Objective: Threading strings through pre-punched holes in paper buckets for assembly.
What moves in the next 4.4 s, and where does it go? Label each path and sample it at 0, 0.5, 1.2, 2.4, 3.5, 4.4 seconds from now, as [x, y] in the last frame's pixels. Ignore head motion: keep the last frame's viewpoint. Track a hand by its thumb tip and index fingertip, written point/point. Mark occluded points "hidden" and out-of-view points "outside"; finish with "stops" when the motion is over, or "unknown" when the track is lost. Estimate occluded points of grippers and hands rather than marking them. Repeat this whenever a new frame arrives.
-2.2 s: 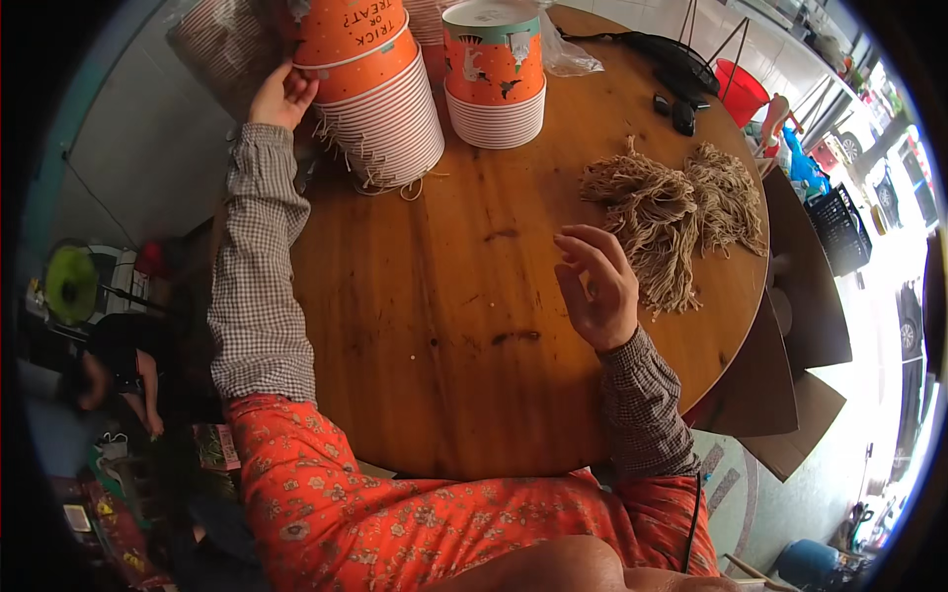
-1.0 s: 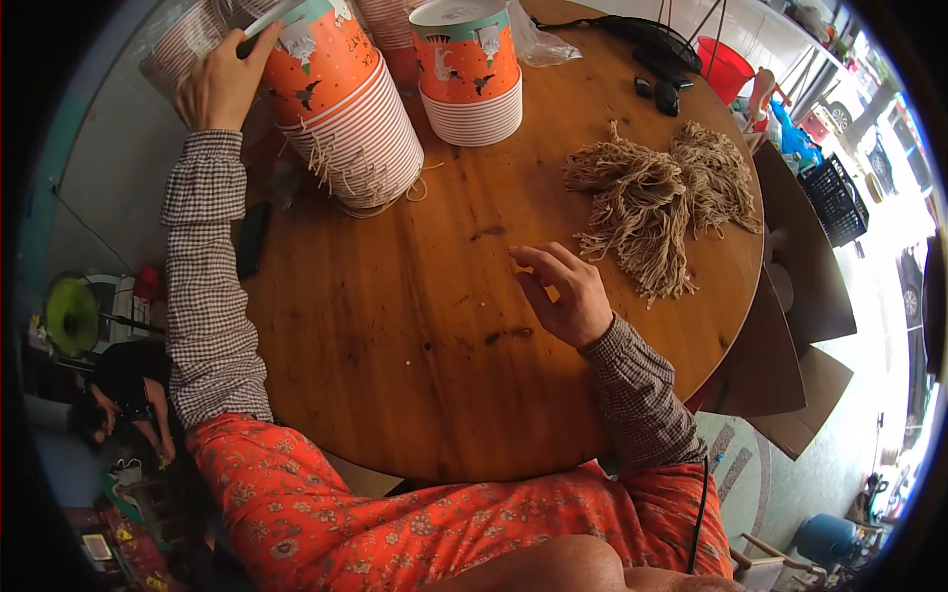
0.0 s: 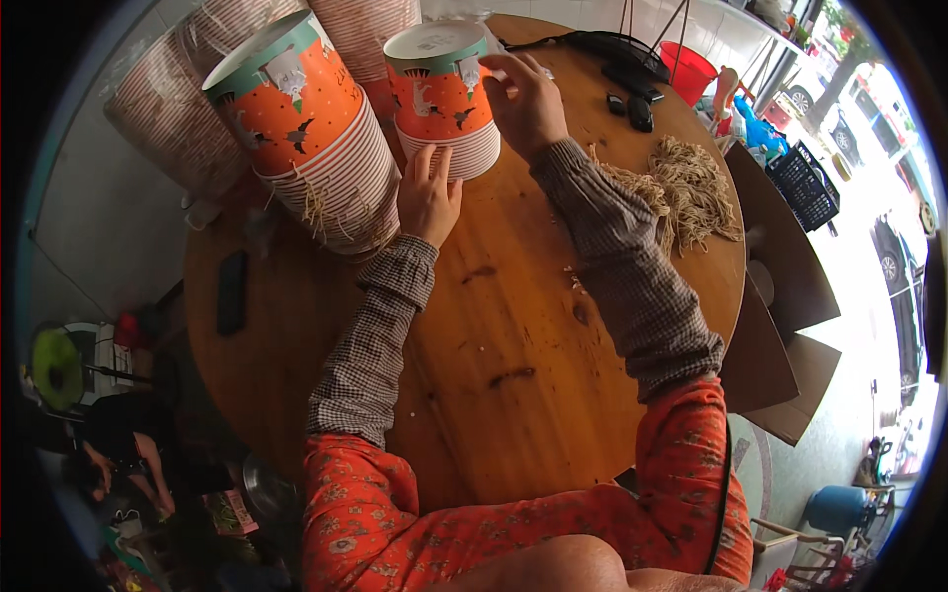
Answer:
orange Halloween paper bucket: [440, 84] [439, 82] hidden [464, 286] stops
piece of twine string: hidden hidden hidden hidden [602, 288] [624, 396]
left hand: [458, 179]/[449, 146] [455, 162]/[453, 138] [461, 176]/[454, 150] [383, 311]/[379, 295] [352, 327]/[348, 308] [511, 490]/[506, 491]
right hand: [487, 81]/[484, 65] [434, 49]/[446, 43] outside [600, 225]/[602, 223] [522, 373]/[526, 365] [537, 497]/[548, 493]

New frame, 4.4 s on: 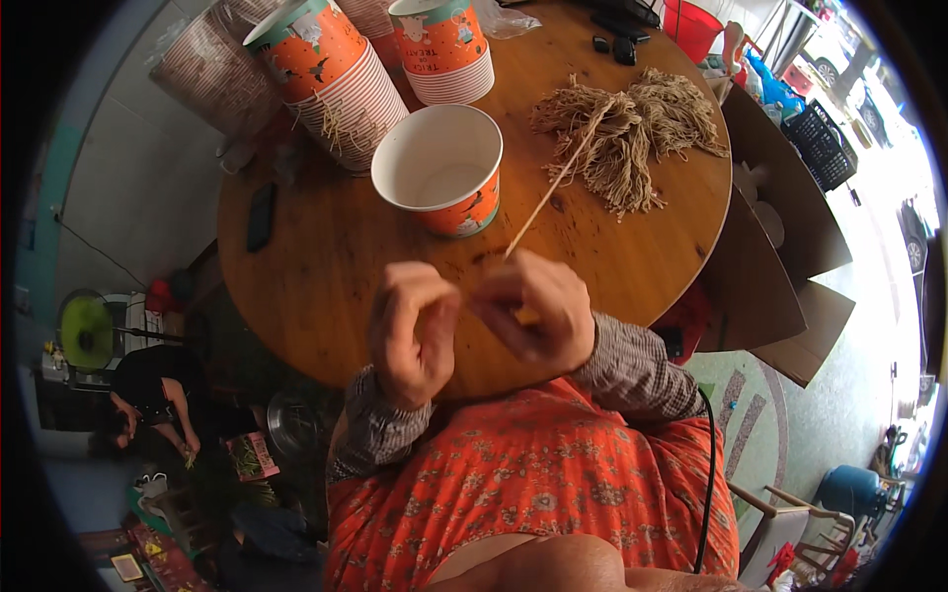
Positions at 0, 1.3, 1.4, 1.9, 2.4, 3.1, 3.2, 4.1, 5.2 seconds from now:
orange Halloween paper bucket: [438, 169] [442, 167] [445, 167] [448, 165] [496, 171] stops
piece of twine string: [542, 204] [574, 236] [575, 236] [575, 233] [517, 209] [545, 214] [543, 211] [556, 203] [542, 207]
left hand: [450, 291]/[447, 291] [482, 197]/[482, 180] [484, 197]/[484, 178] [481, 192]/[483, 190] [482, 160]/[485, 163] [524, 181]/[524, 183] [528, 193]/[528, 195] [537, 203]/[539, 201] [523, 184]/[524, 186]
right hand: [479, 309]/[480, 290] [501, 198]/[495, 196] [502, 199]/[496, 197] [493, 204]/[498, 202] [523, 212]/[525, 205] [540, 191]/[536, 181] [540, 182]/[536, 172] [565, 171]/[567, 164] [552, 195]/[551, 186]

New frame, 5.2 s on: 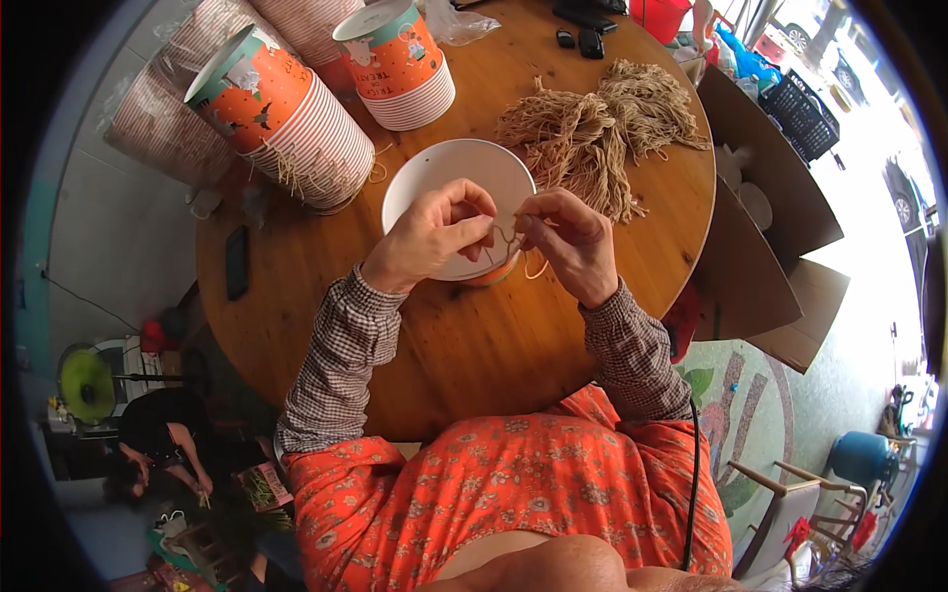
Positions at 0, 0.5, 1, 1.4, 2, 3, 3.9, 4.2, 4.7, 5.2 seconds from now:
orange Halloween paper bucket: [459, 212] [459, 212] [459, 212] [459, 212] [459, 212] [459, 212] [459, 212] [459, 212] [453, 223] [440, 227]
piece of twine string: [512, 241] [505, 234] [502, 233] [502, 237] [501, 239] [500, 233] [517, 224] [515, 224] [530, 230] [519, 255]
left hand: [489, 220]/[491, 221] [502, 227]/[502, 205] [495, 225]/[490, 207] [493, 228]/[490, 222] [492, 230]/[496, 234] [490, 226]/[495, 225] [510, 229]/[510, 227] [506, 234]/[501, 234] [493, 286]/[485, 285] [465, 284]/[458, 281]
right hand: [522, 226]/[520, 217] [513, 223]/[512, 211] [511, 230]/[515, 228] [515, 243]/[520, 235] [517, 238]/[517, 229] [515, 221]/[516, 213] [529, 212]/[532, 206] [522, 214]/[528, 203] [573, 143]/[588, 127] [596, 142]/[602, 127]

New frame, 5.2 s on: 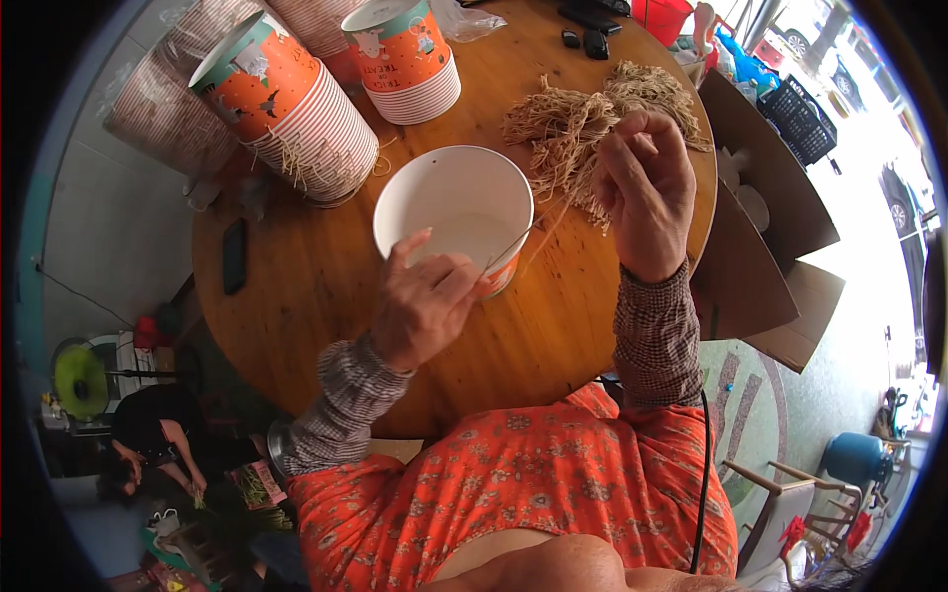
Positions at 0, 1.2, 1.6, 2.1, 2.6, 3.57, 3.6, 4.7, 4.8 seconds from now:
orange Halloween paper bucket: [453, 219] [414, 206] [414, 206] [414, 206] [435, 206] [441, 208] [441, 208] [431, 217] [433, 216]
piece of twine string: [533, 249] [513, 246] [522, 237] [488, 210] [511, 127] [456, 153] [456, 154] [474, 177] [475, 178]
left hand: [475, 277]/[469, 274] [502, 257]/[513, 242] [497, 250]/[495, 243] [481, 243]/[476, 232] [408, 275]/[409, 250] [479, 250]/[482, 228] [481, 250]/[483, 229] [493, 218]/[489, 228] [496, 217]/[493, 225]
right hand: [613, 139]/[618, 125] [566, 180]/[555, 176] [554, 203]/[548, 184] [517, 217]/[516, 221] [673, 112]/[667, 109] [491, 250]/[493, 245] [491, 251]/[494, 246] [504, 239]/[508, 223] [503, 236]/[505, 219]

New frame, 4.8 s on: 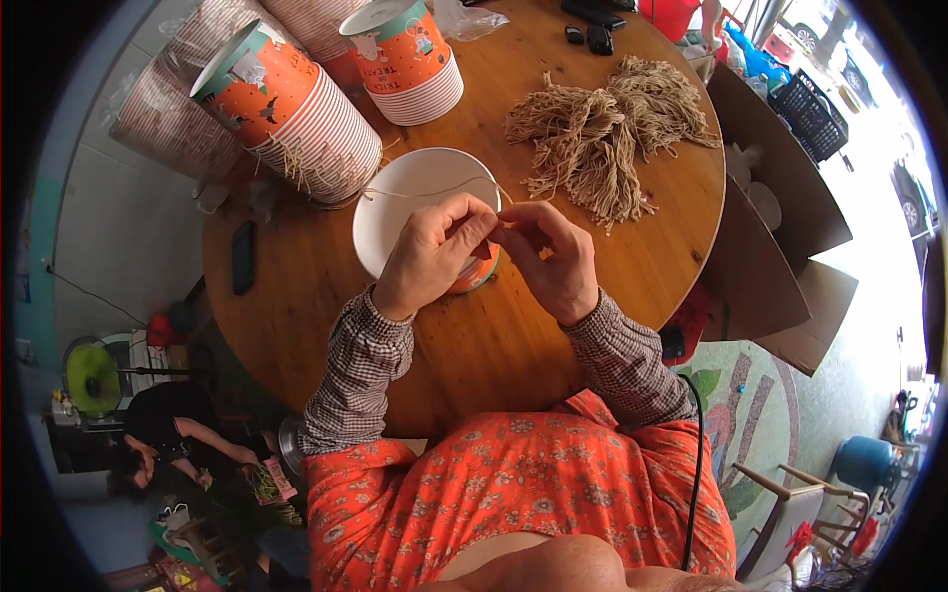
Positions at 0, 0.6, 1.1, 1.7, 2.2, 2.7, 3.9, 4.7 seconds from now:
orange Halloween paper bucket: [427, 219] [422, 218] [435, 223] [435, 223] [435, 223] [435, 223] [435, 223] [412, 247]
piece of twine string: [471, 179] [494, 214] [431, 205] [415, 208] [414, 210] [414, 209] [437, 206] [411, 225]
left hand: [492, 218]/[490, 226] [469, 219]/[470, 222] [507, 227]/[506, 230] [498, 218]/[504, 226] [501, 226]/[504, 230] [503, 223]/[506, 228] [501, 235]/[510, 233] [458, 296]/[467, 296]
right hand: [501, 237]/[503, 220] [531, 238]/[526, 214] [516, 209]/[514, 188] [511, 234]/[512, 211] [549, 196]/[550, 190] [517, 229]/[518, 217] [514, 219]/[513, 204] [452, 254]/[431, 238]

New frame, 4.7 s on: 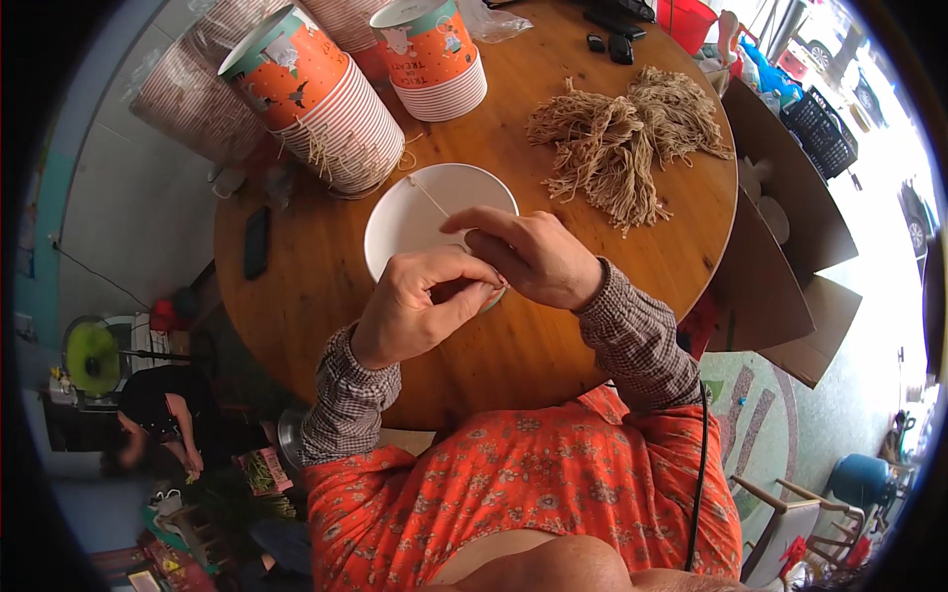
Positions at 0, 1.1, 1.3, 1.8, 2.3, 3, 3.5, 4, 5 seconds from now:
orange Halloween paper bucket: [440, 234] [430, 236] [431, 236] [436, 238] [427, 242] [443, 231] [474, 198] [477, 202] [434, 182]
piece of twine string: [441, 212] [438, 219] [442, 219] [446, 213] [426, 228] [456, 212] [491, 196] [491, 190] hidden
left hand: [484, 284]/[492, 285] [456, 264]/[453, 262] [461, 272]/[459, 263] [450, 269]/[454, 266] [457, 252]/[467, 256] [469, 286]/[476, 275] [459, 258]/[458, 247] [465, 252]/[464, 243] [462, 239]/[462, 227]
right hand: [480, 243]/[460, 227] [476, 284]/[481, 275] [477, 284]/[483, 275] [483, 276]/[484, 264] [483, 270]/[480, 246] [507, 233]/[509, 232] [496, 242]/[498, 243] [489, 258]/[477, 235] [513, 309]/[498, 286]

